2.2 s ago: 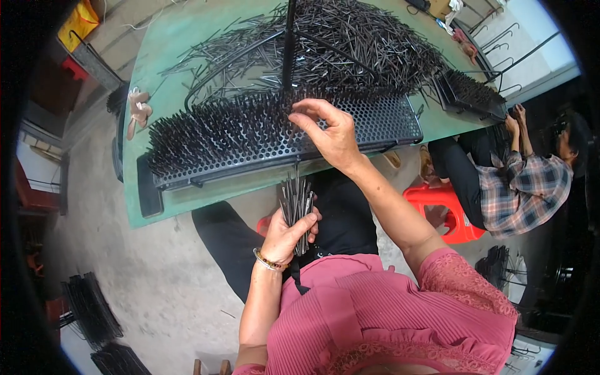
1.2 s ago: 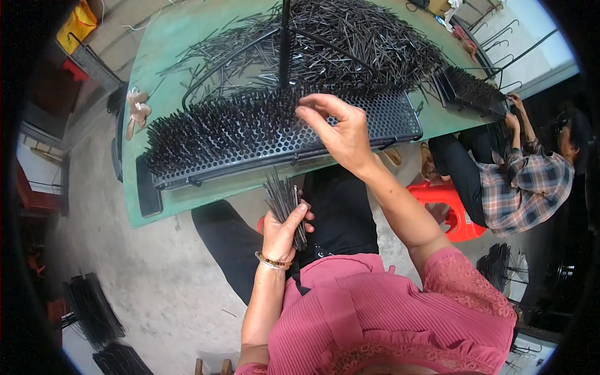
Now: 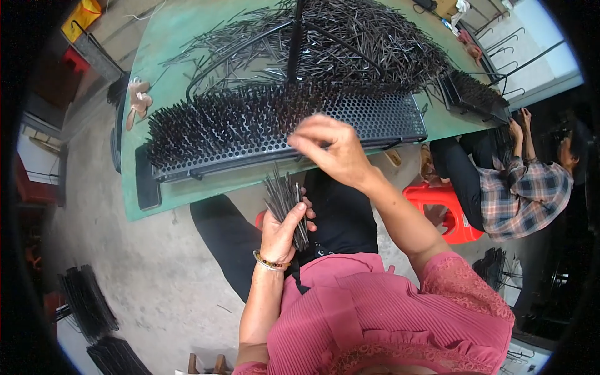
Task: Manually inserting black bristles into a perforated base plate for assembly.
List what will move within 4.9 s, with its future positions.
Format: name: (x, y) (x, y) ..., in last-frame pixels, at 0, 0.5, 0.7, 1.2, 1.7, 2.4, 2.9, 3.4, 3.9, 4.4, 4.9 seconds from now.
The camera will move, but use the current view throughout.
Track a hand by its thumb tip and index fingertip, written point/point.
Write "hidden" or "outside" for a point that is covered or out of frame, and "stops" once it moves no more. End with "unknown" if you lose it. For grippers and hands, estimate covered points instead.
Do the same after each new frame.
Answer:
bundle of black bristles: (287, 203) (280, 201) (278, 202) (275, 201) (278, 200) (278, 200) (277, 201) (278, 201) (281, 203) (279, 205) (296, 219)
small pinch of black bristles: hidden (298, 184) (292, 159) (286, 160) (274, 127) hidden hidden hidden hidden hidden hidden
left hand: (303, 204)/(304, 192) (294, 199)/(296, 192) (290, 198)/(293, 192) (290, 198)/(293, 192) (292, 200)/(293, 194) (293, 201)/(294, 195) (293, 202)/(294, 194) (293, 201)/(295, 195) (296, 202)/(298, 194) (294, 204)/(296, 196) (311, 214)/(312, 213)
right hand: (297, 145)/(294, 139) (293, 163)/(290, 167) (298, 124)/(293, 126) (291, 126)/(285, 127) (277, 113)/(274, 106) (272, 134)/(269, 123) (268, 135)/(262, 126) (268, 136)/(266, 126) (271, 134)/(268, 126) (275, 161)/(278, 146) (324, 179)/(317, 169)

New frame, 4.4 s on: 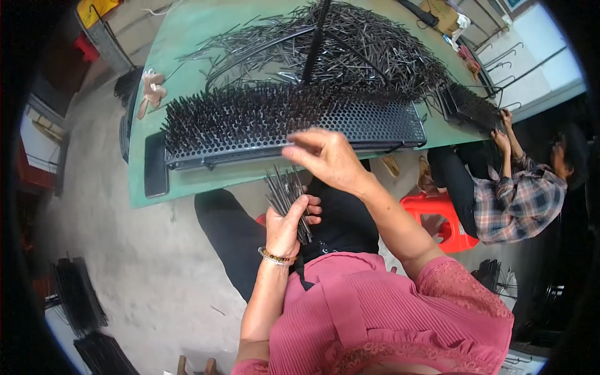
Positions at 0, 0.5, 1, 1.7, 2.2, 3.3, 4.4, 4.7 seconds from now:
bundle of black bristles: (289, 198) (305, 212) (313, 205) (313, 171) (325, 183) (325, 168) (333, 161) (331, 161)
left hand: (304, 196)/(305, 190) (319, 207)/(319, 207) (325, 201)/(323, 203) (338, 169)/(328, 161) (350, 186)/(348, 178) (340, 169)/(342, 171) (350, 164)/(351, 161) (347, 162)/(348, 160)
right hand: (291, 153)/(293, 141) (334, 172)/(328, 164) (347, 179)/(337, 175) (345, 156)/(338, 153) (334, 168)/(321, 166) (350, 93)/(352, 84) (352, 143)/(349, 149) (379, 110)/(370, 109)

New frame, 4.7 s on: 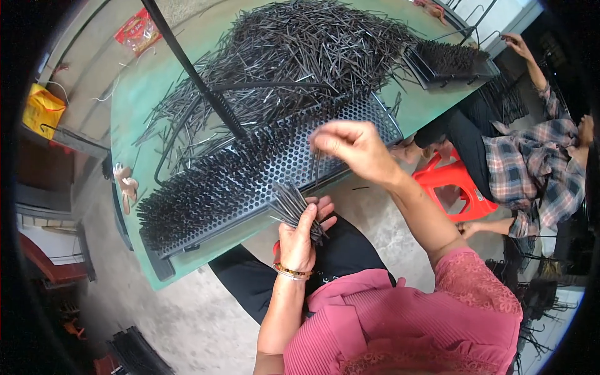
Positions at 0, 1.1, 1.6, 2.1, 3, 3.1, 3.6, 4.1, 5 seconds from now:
bundle of black bristles: (295, 209) (299, 205) (301, 205) (302, 206) (310, 201) stops
left hand: (311, 206)/(315, 198) (312, 206)/(316, 200) (314, 206)/(318, 200) (317, 205)/(320, 200) (327, 201)/(328, 191) (324, 199)/(326, 189) (319, 199)/(322, 192) (320, 203)/(321, 197) (323, 202)/(323, 193)
right hand: (319, 143)/(311, 142) (304, 119)/(300, 107) (301, 134)/(293, 122) (306, 132)/(302, 121) (320, 182)/(317, 177) (323, 177)/(317, 173) (319, 102)/(313, 96) (319, 107)/(315, 100) (313, 122)/(311, 112)

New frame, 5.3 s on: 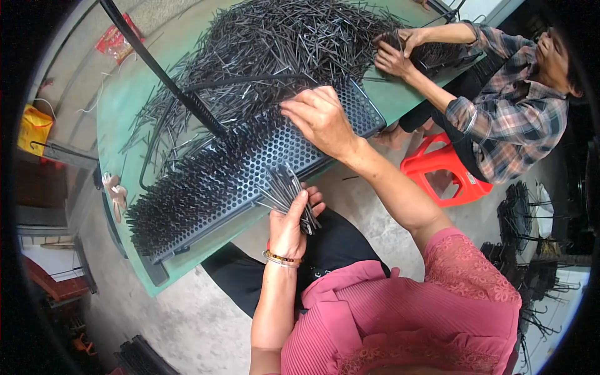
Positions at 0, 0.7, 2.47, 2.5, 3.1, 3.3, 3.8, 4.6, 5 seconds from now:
bundle of black bristles: (288, 192) (286, 192) (290, 194) (290, 194) (295, 190) (294, 186) (292, 185) (297, 184) (298, 183)
left hand: (304, 192)/(304, 185) (302, 191)/(304, 184) (304, 192)/(308, 185) (304, 192)/(308, 185) (310, 190)/(315, 185) (308, 185)/(312, 179) stops
right hand: (289, 114)/(287, 105) (288, 117)/(290, 110) (300, 107)/(301, 96) (300, 108)/(301, 96) (304, 107)/(300, 78) (303, 107)/(297, 85) (308, 111)/(307, 102) (320, 87)/(317, 80) (320, 90)/(318, 83)

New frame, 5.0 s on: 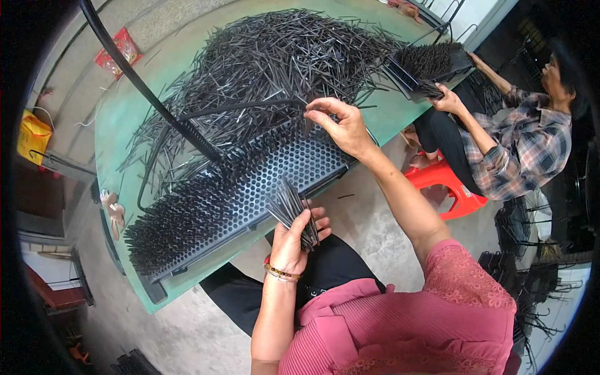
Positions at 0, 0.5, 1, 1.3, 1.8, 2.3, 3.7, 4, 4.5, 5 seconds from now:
bundle of black bristles: (292, 208) (290, 211) (288, 214) (282, 216) (285, 216) hidden (281, 218) stops
left hand: (306, 211)/(310, 204) (305, 212)/(308, 203) (301, 215)/(307, 205) (293, 218)/(300, 210) (298, 218)/(303, 210) unknown
right hand: (312, 115)/(310, 108) (307, 137)/(305, 128) (292, 191)/(290, 188) (292, 172)/(286, 174) (277, 131)/(274, 127) (282, 130)/(280, 126) (276, 134)/(272, 128) (273, 137)/(268, 133) (274, 133)/(269, 129) (274, 151)/(270, 145)

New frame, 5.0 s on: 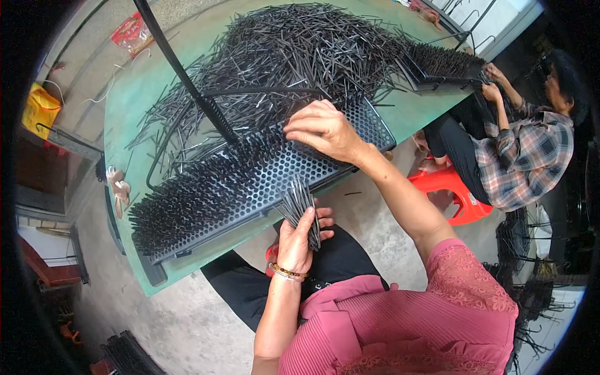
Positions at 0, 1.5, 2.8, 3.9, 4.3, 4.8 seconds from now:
right hand: (294, 137)/(291, 131) (313, 166)/(309, 167) (303, 128)/(302, 118) (299, 121)/(299, 112) (300, 139)/(297, 132) (303, 146)/(297, 135)

